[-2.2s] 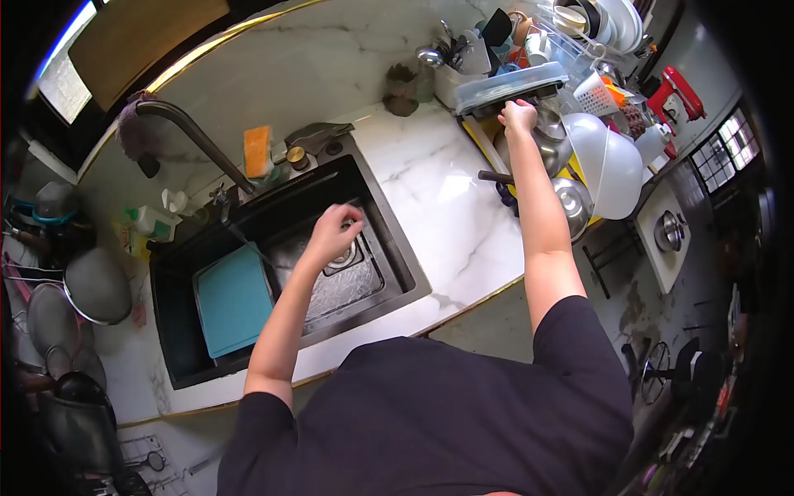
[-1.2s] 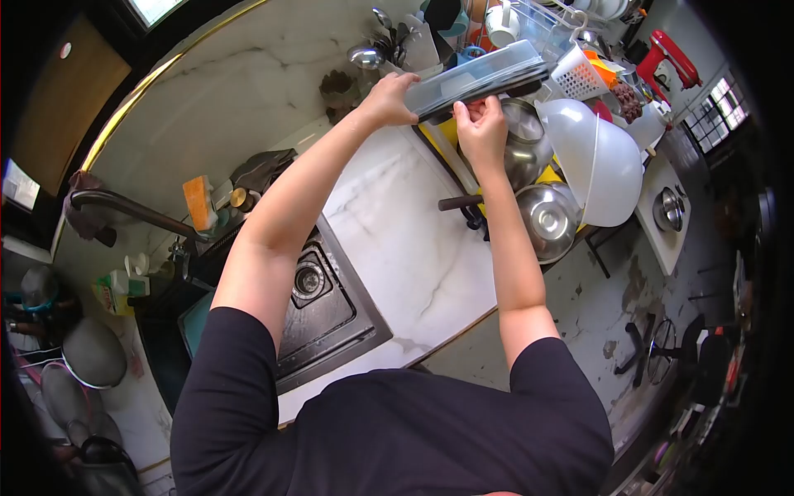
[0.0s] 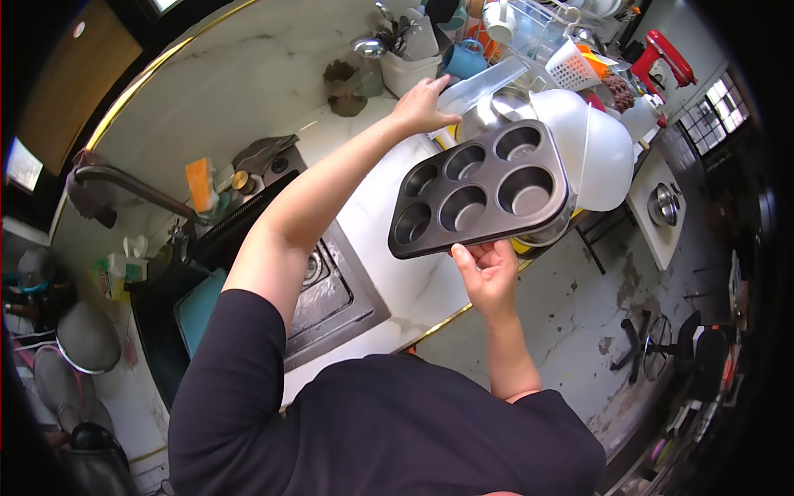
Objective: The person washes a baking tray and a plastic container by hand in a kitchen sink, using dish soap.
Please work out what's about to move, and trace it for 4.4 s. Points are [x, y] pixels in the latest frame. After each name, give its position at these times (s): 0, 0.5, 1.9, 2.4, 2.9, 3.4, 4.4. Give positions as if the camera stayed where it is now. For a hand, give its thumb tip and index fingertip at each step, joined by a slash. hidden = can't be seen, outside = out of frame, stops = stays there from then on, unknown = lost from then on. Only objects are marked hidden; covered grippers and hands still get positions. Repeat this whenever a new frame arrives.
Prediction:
dark six-cup muffin tin: [478, 188] [374, 226] stops
clear rectangular plastic container: [483, 86] [465, 104] stops
small steel saucepan with a dark handle: [548, 226] [548, 226] [521, 223] [523, 213] stops
large teal square lid: [198, 310] [198, 310] [198, 310] [201, 337] [202, 334] [228, 317] [239, 311]
left hand: [458, 121]/[447, 76] [276, 229]/[258, 199] [203, 348]/[199, 338] [226, 345]/[222, 334] [213, 341]/[206, 334] [212, 337]/[206, 337] [202, 322]/[199, 314]
right hand: [459, 248]/[469, 227] [395, 259]/[398, 239] [416, 268]/[443, 249] [251, 316]/[247, 307] [238, 326]/[246, 321] [267, 296]/[265, 289] [289, 293]/[294, 284]

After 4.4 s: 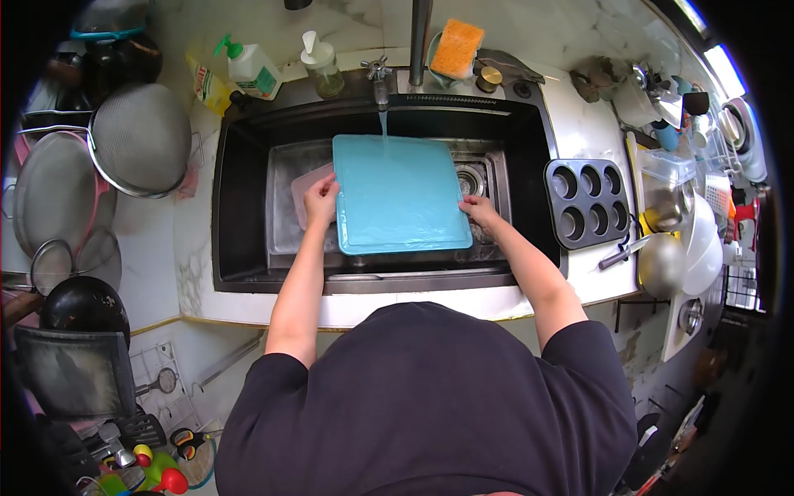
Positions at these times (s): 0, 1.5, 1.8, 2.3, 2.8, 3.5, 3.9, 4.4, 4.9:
large teal square lid: [399, 195] [430, 200] [418, 200] [410, 197] [411, 196] [382, 207] [362, 210] [341, 214] [342, 210]
left hand: [335, 184]/[332, 173] [368, 195]/[370, 197] [358, 186]/[358, 191] [347, 179]/[347, 181] [347, 186]/[346, 191] [312, 183]/[316, 186] [288, 184]/[289, 190] [265, 183]/[265, 192] [265, 180]/[266, 185]
right hand: [459, 204]/[460, 198] [491, 180]/[484, 183] [480, 185]/[473, 183] [470, 192]/[464, 186] [473, 182]/[467, 171] [445, 154]/[446, 148] [418, 151]/[413, 154] [397, 154]/[397, 159] [395, 152]/[395, 157]

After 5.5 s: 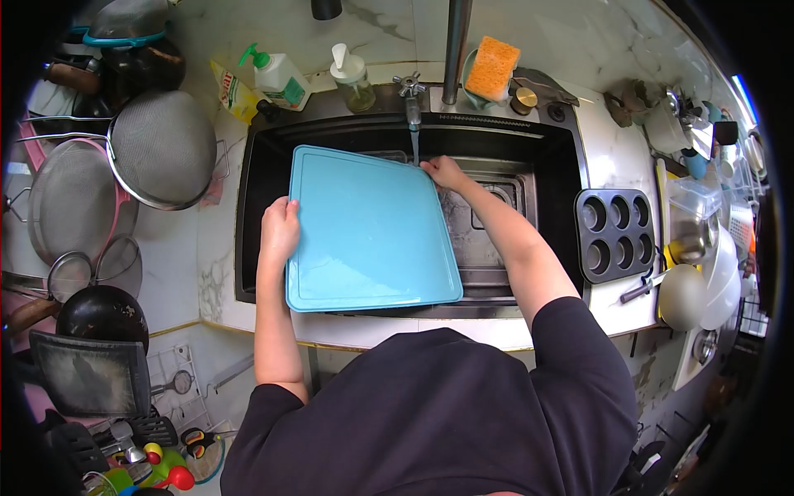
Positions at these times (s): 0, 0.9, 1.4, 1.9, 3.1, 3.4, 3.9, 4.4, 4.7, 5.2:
large teal square lid: [371, 229] [448, 199] [445, 201] [418, 214] [450, 205] [426, 204] [338, 206] [336, 173] [353, 157] [353, 167]
left hand: [293, 199]/[294, 204] [381, 191]/[379, 183] [389, 185]/[379, 168] [345, 193]/[346, 174] [386, 192]/[393, 195] [359, 182]/[363, 196] [264, 192]/[269, 205] [240, 201]/[258, 185] [267, 199]/[274, 202] [281, 205]/[290, 211]
right hand: [421, 168]/[430, 178] [518, 173]/[513, 164] [515, 188]/[510, 178] [485, 199]/[481, 186] [524, 210]/[509, 237] [497, 210]/[484, 242] [404, 218]/[411, 229] [405, 210]/[403, 196] [415, 208]/[418, 200] [419, 207]/[423, 200]

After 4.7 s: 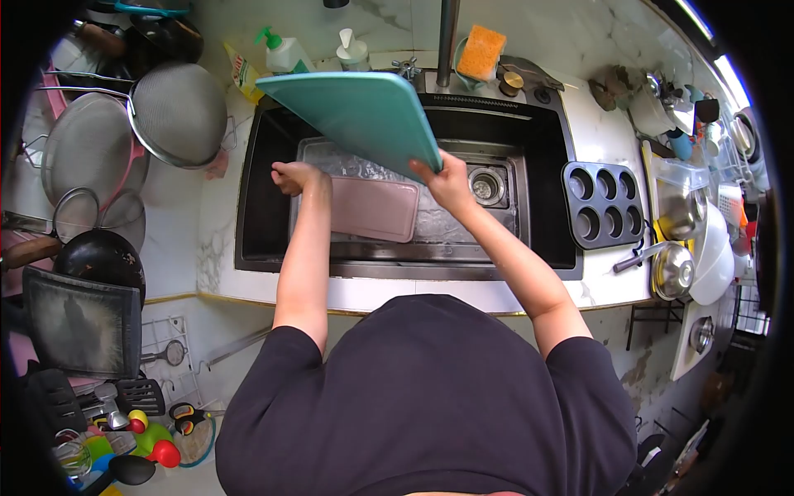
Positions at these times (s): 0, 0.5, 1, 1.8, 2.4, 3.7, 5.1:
large teal square lid: [357, 118] [358, 123] [349, 120] [352, 118] [416, 157] [721, 172] [687, 162]
left hand: [273, 166]/[278, 172] [285, 173]/[293, 182] [287, 164]/[290, 174] [279, 188]/[287, 193] [303, 190]/[314, 191] [344, 180]/[338, 178] [345, 180]/[340, 171]
right hand: [413, 164]/[415, 158] [417, 159]/[420, 153] [406, 163]/[409, 154] [425, 170]/[428, 164] [494, 204]/[503, 194] [692, 157]/[705, 169] [410, 193]/[414, 189]

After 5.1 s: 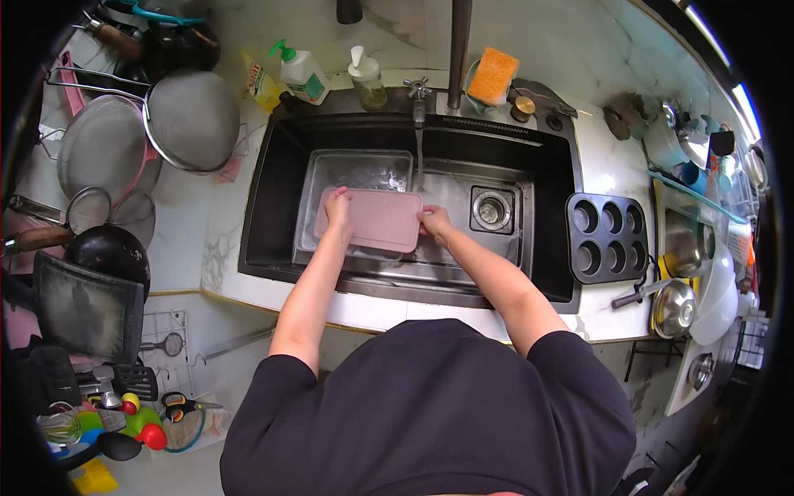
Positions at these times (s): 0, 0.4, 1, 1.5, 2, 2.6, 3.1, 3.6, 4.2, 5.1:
pink rectangular lid: [371, 219] [386, 179] [398, 187] [445, 186] [466, 182] [469, 185] [458, 196] [446, 190] [462, 183] [421, 189]
left hand: [349, 197]/[346, 187] [405, 187]/[403, 174] [428, 179]/[419, 158] [385, 164]/[387, 157] [420, 147]/[428, 142] [420, 149]/[422, 154] [411, 156]/[410, 163] [401, 152]/[397, 156] [424, 175]/[406, 151] [448, 183]/[428, 157]
right hand: [413, 214]/[418, 209] [434, 164]/[432, 163] [449, 178]/[448, 175] [500, 190]/[496, 188] [515, 210]/[516, 202] [519, 211]/[516, 219] [508, 222]/[508, 230] [500, 206]/[493, 209] [526, 184]/[518, 181] [486, 183]/[475, 182]

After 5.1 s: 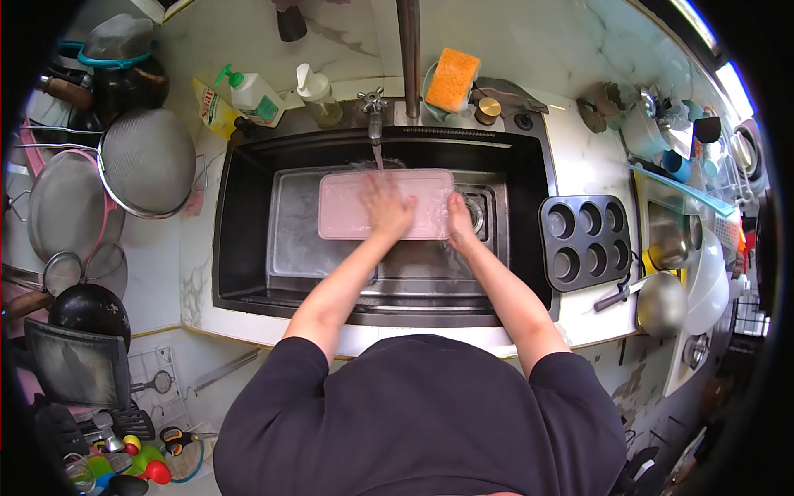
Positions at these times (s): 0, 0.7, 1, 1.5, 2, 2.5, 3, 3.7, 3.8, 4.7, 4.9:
pink rectangular lid: [386, 205] [419, 195] [402, 197] [387, 197] [314, 217] [312, 205] [312, 192] [320, 190] [317, 187] [408, 211] [552, 205]
left hand: [412, 198]/[390, 173] [362, 187]/[349, 171] [339, 180]/[340, 174] [310, 190]/[313, 187] [275, 227]/[283, 229] [278, 234]/[293, 236] [274, 233]/[295, 239] [278, 245]/[290, 224] [272, 236]/[286, 208] [328, 217]/[330, 207] [384, 234]/[385, 206]
right hand: [452, 194]/[441, 193] [485, 192]/[474, 188] [462, 208]/[454, 205] [444, 205]/[443, 197] [370, 224]/[354, 215] [366, 209]/[353, 199] [360, 209]/[352, 203] [376, 191]/[377, 181] [391, 185]/[390, 174] [496, 222]/[493, 204] [637, 220]/[636, 206]

